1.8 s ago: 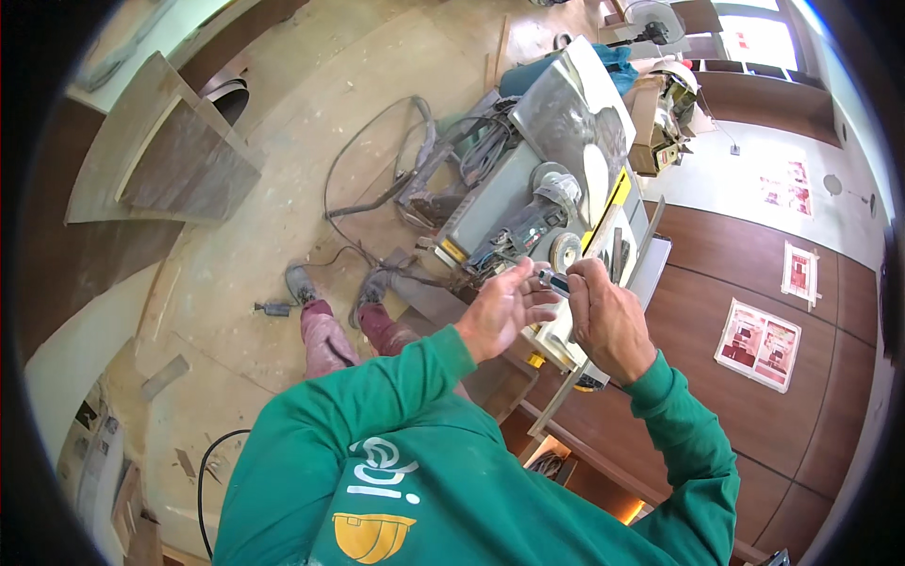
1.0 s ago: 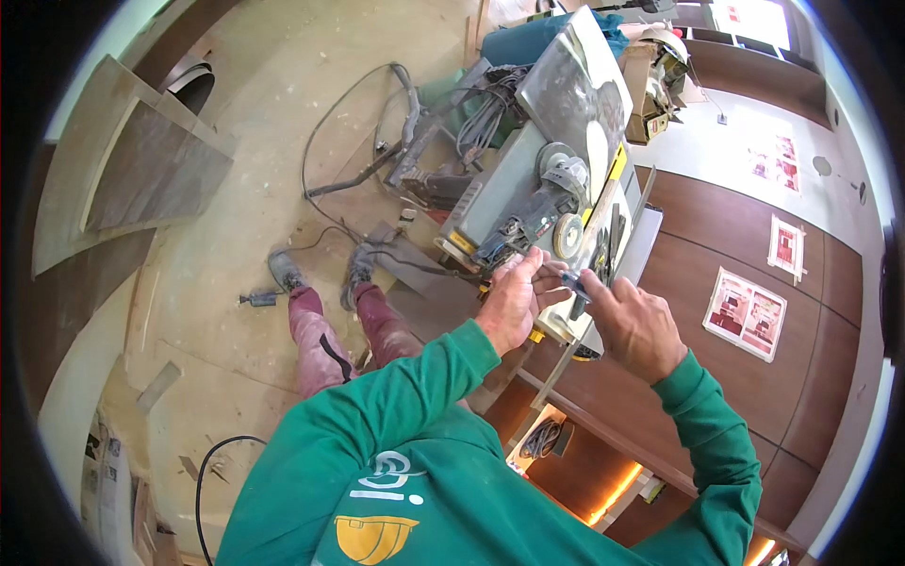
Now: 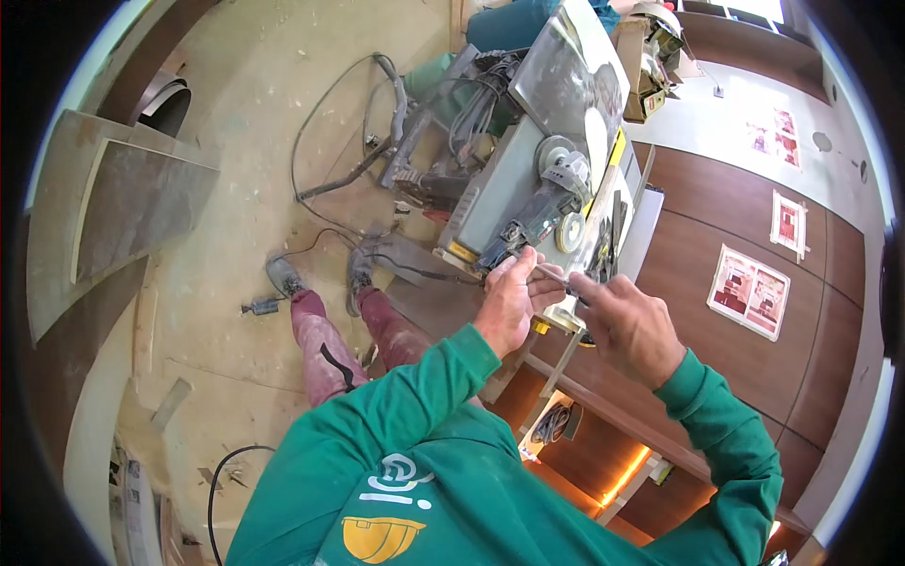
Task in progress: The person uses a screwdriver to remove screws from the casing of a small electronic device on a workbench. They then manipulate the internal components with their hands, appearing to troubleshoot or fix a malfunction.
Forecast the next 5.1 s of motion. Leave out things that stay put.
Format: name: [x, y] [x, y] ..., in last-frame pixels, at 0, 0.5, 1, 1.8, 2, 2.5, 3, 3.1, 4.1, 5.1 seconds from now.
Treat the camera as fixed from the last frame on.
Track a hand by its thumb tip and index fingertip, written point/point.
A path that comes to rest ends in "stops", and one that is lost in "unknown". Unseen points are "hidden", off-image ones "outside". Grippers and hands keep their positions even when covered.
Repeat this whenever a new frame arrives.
left hand: [528, 243]/[541, 255] [496, 262]/[487, 257] [496, 262]/[488, 257] [499, 259]/[489, 252] [500, 259]/[490, 253] [499, 260]/[489, 253] [498, 261]/[489, 255] [498, 260]/[489, 254] [548, 289]/[552, 271] [548, 280]/[543, 259]
right hand: [591, 315]/[581, 278] [587, 322]/[565, 290] [581, 300]/[584, 261] [583, 299]/[584, 283] [593, 317]/[584, 264] [592, 305]/[595, 268] [592, 293]/[583, 289] [592, 292]/[580, 295] [587, 319]/[582, 301] [608, 328]/[579, 284]

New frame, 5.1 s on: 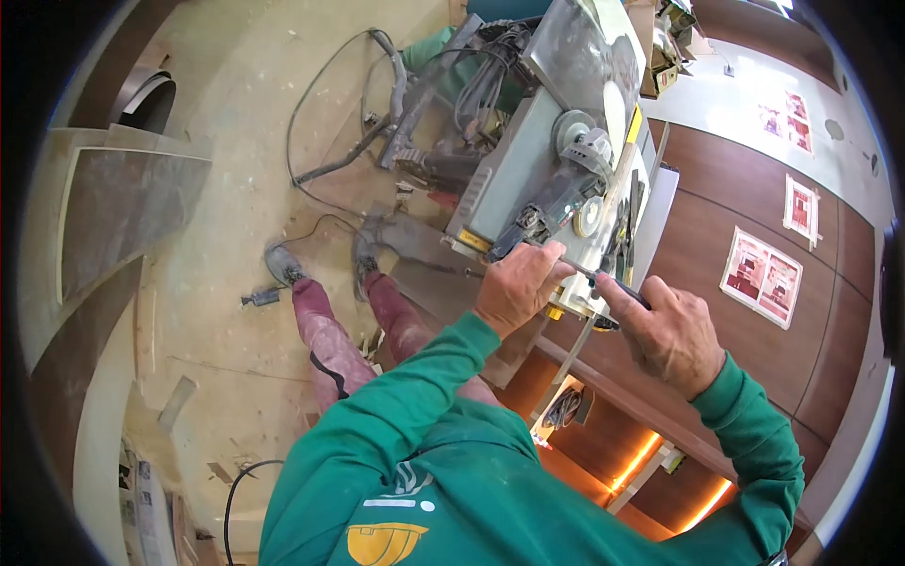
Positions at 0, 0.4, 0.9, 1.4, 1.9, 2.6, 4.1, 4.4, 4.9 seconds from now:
blue-handled screwdriver: [595, 279] [598, 278] [593, 281] [588, 282] [591, 285] [584, 280] [580, 280] [576, 285] [572, 290]
left hand: [567, 269]/[562, 246] [574, 275]/[560, 247] [564, 271]/[559, 248] [568, 281]/[556, 253] [569, 282]/[558, 252] [566, 279]/[557, 252] [565, 290]/[559, 255] [563, 295]/[557, 257] [563, 300]/[557, 260]
right hand: [634, 324]/[604, 277] [624, 298]/[616, 273] [622, 331]/[594, 285] [621, 331]/[595, 284] [617, 311]/[607, 278] [622, 325]/[592, 278] [612, 328]/[590, 275] [608, 335]/[585, 284] [607, 346]/[586, 286]

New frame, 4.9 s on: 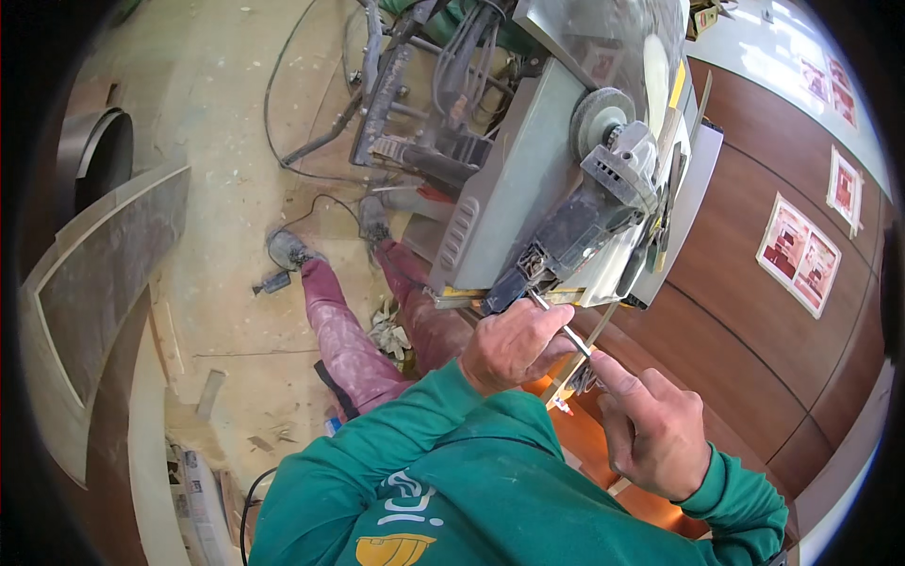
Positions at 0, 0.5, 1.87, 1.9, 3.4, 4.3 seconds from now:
blue-handled screwdriver: [584, 350] [596, 357] [588, 304] [587, 306] [606, 366] [593, 349]
angle grinder with open casing: [575, 228] [574, 228] [551, 191] [551, 192] [558, 201] [563, 200]
black power cord: [249, 495] [249, 495] [341, 544] [341, 545] [336, 535] [324, 536]
left hand: [576, 344]/[570, 306] [578, 339]/[569, 302] [470, 296]/[470, 291] [472, 296]/[473, 290] [502, 269]/[479, 251] [514, 267]/[493, 238]
right hand: [614, 416]/[600, 356] [619, 392]/[608, 353] [593, 330]/[578, 310] [593, 330]/[578, 309] [607, 388]/[610, 374] [613, 381]/[603, 353]

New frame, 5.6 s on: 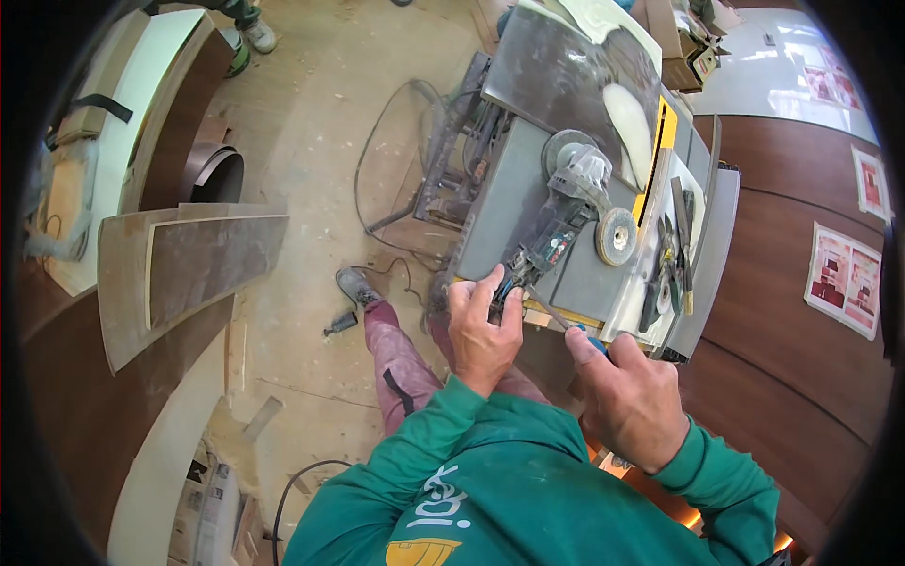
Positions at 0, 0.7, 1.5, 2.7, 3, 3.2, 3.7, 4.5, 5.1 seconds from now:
blue-handled screwdriver: [568, 327] [568, 333] [559, 324] [554, 312] [548, 312] [555, 323] [644, 266] [618, 264] [620, 274]
black power cord: [290, 483] [290, 503] [282, 497] [266, 446] [263, 443] [265, 445] [335, 504] [360, 539] outside
left hand: [516, 295]/[499, 267] [520, 287]/[501, 263] [522, 289]/[502, 264] [526, 306]/[507, 275] [525, 309]/[506, 279] [524, 306]/[506, 277] [482, 300]/[462, 279] [456, 319]/[447, 306] [478, 359]/[477, 341]
right hand: [596, 383]/[579, 336] [592, 366]/[585, 329] [584, 358]/[589, 325] [586, 363]/[561, 320] [577, 354]/[566, 317] [572, 356]/[572, 321] [640, 278]/[644, 277] [602, 275]/[624, 266] [466, 394]/[454, 370]

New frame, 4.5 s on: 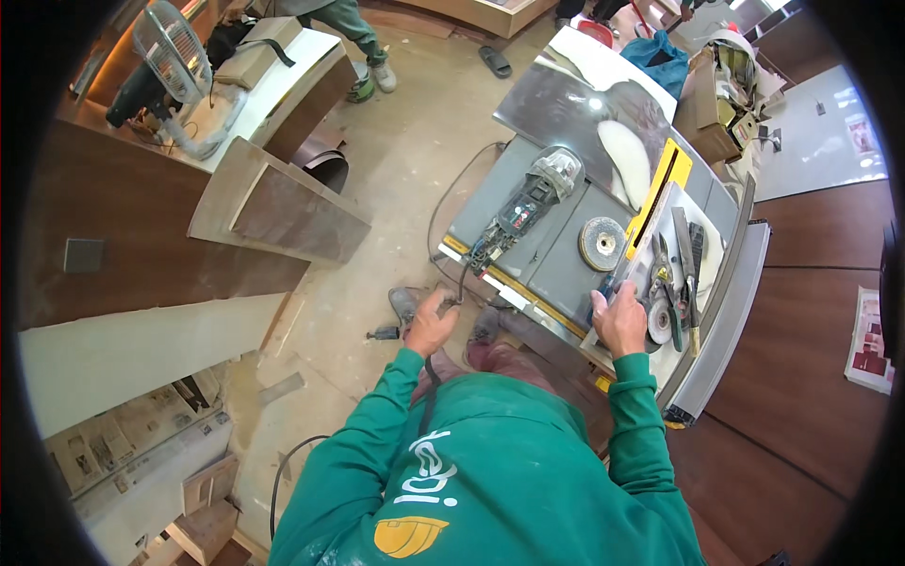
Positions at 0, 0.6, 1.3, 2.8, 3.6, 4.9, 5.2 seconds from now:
black power cord: [284, 460] [242, 451] [204, 393] [233, 426] [468, 295] [244, 442] [254, 446]
left hand: [458, 308]/[455, 297] [455, 326]/[461, 316] [467, 285]/[463, 277] [456, 272]/[456, 255] [463, 273]/[465, 258] [459, 292]/[458, 290] [468, 291]/[464, 288]
right hand: [596, 293]/[621, 290] [439, 366]/[439, 345] [416, 357]/[417, 348] [461, 295]/[461, 297] [469, 301]/[467, 299] [488, 274]/[479, 257] [492, 262]/[487, 246]

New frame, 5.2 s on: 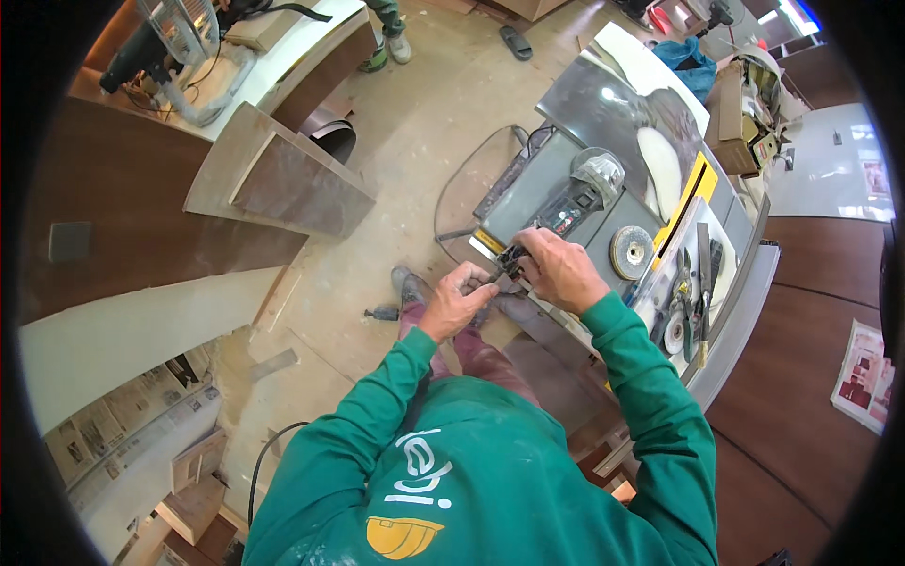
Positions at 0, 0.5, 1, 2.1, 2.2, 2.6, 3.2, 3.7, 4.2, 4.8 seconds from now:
black power cord: [263, 447] [274, 454] [277, 453] [273, 442] [273, 444] [268, 446] [362, 451] [351, 440] [266, 447] [266, 452]
left hand: [494, 287]/[489, 284] [491, 286]/[480, 277] [494, 283]/[485, 278] [501, 277]/[497, 272] [502, 277]/[497, 273] [495, 277]/[488, 268] [477, 260]/[478, 248] [461, 249]/[460, 240] [464, 281]/[467, 280] [479, 301]/[486, 293]
right hand: [525, 262]/[521, 245] [531, 257]/[542, 240] [531, 258]/[533, 235] [533, 260]/[530, 240] [531, 260]/[528, 240] [532, 260]/[524, 241] [524, 259]/[521, 245] [524, 261]/[520, 246] [500, 306]/[501, 293] [511, 314]/[508, 302]

